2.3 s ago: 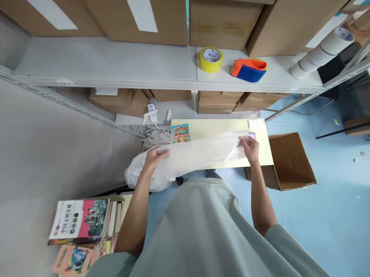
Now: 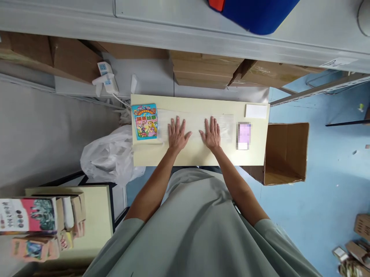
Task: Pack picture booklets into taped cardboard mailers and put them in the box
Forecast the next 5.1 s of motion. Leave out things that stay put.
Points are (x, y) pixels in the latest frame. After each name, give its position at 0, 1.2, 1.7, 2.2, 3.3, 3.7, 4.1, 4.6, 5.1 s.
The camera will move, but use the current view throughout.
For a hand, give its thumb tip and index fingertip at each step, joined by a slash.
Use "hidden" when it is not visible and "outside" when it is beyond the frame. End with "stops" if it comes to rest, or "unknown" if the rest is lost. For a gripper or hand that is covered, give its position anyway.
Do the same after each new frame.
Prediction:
translucent white wrapping sheet: (195, 129) (195, 129) (195, 129) (195, 129) (195, 129) (195, 129) (195, 129) (191, 122) (189, 123)
colorful blue picture booklet: (145, 122) (145, 121) (146, 122) (147, 122) (212, 129) stops
left hand: (192, 131)/(184, 119) (155, 142)/(154, 145) (131, 126)/(123, 122) (139, 119)/(133, 123) (206, 129)/(204, 130) (204, 127)/(203, 129) (202, 126)/(201, 127) stops

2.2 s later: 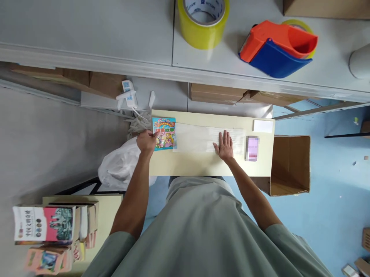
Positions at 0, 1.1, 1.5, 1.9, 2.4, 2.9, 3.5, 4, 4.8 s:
colorful blue picture booklet: (164, 134) (231, 142) (229, 141) (227, 141) (228, 141) (227, 142) (227, 138) (227, 140) (223, 141)
left hand: (159, 132)/(154, 135) (218, 141)/(215, 142) (216, 139)/(214, 141) (214, 138)/(213, 139) (215, 140)/(213, 139) (214, 140)/(212, 138) (222, 144)/(213, 138) (221, 145)/(214, 137) (222, 152)/(224, 145)

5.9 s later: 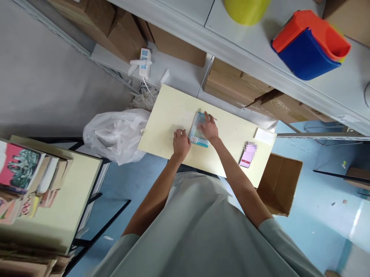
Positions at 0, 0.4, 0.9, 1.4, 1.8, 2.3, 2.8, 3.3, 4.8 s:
translucent white wrapping sheet: (198, 129) (202, 130) (218, 140) (202, 134) (202, 138) (195, 131) (171, 113) stops
colorful blue picture booklet: (199, 130) (204, 131) (221, 142) (204, 136) (202, 138) (195, 132) (170, 113) stops
left hand: (188, 138)/(187, 131) (191, 134)/(196, 126) (208, 147)/(212, 138) (186, 143)/(188, 134) (188, 146)/(189, 139) (181, 141)/(187, 133) (159, 122)/(164, 115) (175, 147)/(179, 142) outside
right hand: (202, 125)/(204, 113) (213, 138)/(215, 135) (230, 146)/(229, 144) (195, 143)/(195, 138) (208, 143)/(207, 140) (202, 142)/(203, 137) (179, 125)/(180, 119) (187, 146)/(187, 141) outside/(72, 258)

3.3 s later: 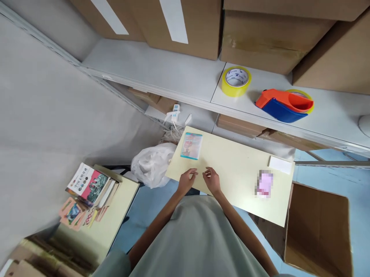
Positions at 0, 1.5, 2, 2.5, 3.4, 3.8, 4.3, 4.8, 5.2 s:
small cardboard mailer box: hidden outside outside outside (210, 203) (208, 184) (213, 176) (226, 179) (234, 178)
left hand: (194, 173)/(198, 169) outside outside outside (188, 202)/(191, 186) (189, 175)/(191, 165) (192, 175)/(202, 159) (202, 166)/(209, 162) (220, 173)/(218, 169)
right hand: (204, 173)/(204, 168) outside/(111, 270) outside outside/(111, 263) (247, 220)/(247, 210) (239, 202)/(240, 198) (232, 195)/(229, 183) (248, 190)/(243, 177) (265, 184)/(254, 170)

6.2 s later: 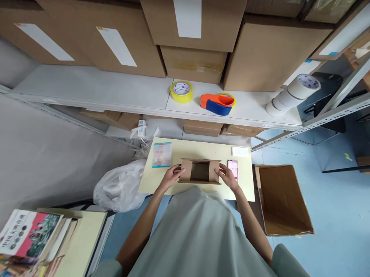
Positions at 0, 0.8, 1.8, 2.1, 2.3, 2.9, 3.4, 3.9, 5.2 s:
small cardboard mailer box: (200, 171) (200, 168) (199, 167) (199, 165) (198, 166) (199, 167) (202, 166) (201, 167) (206, 164)
orange and blue tape dispenser: (217, 104) (217, 104) (217, 104) (217, 104) (217, 104) (217, 104) (217, 104) (217, 104) (208, 132)
left hand: (186, 169)/(183, 166) (187, 183)/(182, 155) (194, 168)/(189, 163) (195, 167)/(187, 162) (194, 166)/(185, 162) (186, 165)/(183, 163) (187, 165)/(185, 163) (184, 166)/(184, 165) (175, 154)/(178, 148)
right hand: (216, 169)/(214, 163) (213, 181)/(219, 156) (205, 168)/(211, 165) (205, 165)/(211, 164) (205, 165)/(211, 164) (217, 167)/(218, 158) (215, 164)/(218, 156) (218, 165)/(216, 159) (204, 140)/(214, 128)

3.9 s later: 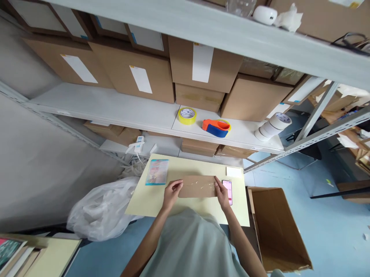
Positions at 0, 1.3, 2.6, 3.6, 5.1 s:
orange and blue tape dispenser: (216, 128) (210, 150) (211, 186) (188, 179) (189, 183)
left hand: (183, 183)/(182, 182) (181, 168)/(184, 162) (168, 188)/(170, 190) (182, 183)/(185, 185) (191, 190)/(193, 182)
right hand: (215, 183)/(213, 178) (205, 157)/(214, 147) (202, 192)/(218, 190) (178, 182)/(197, 180) (179, 186)/(198, 184)

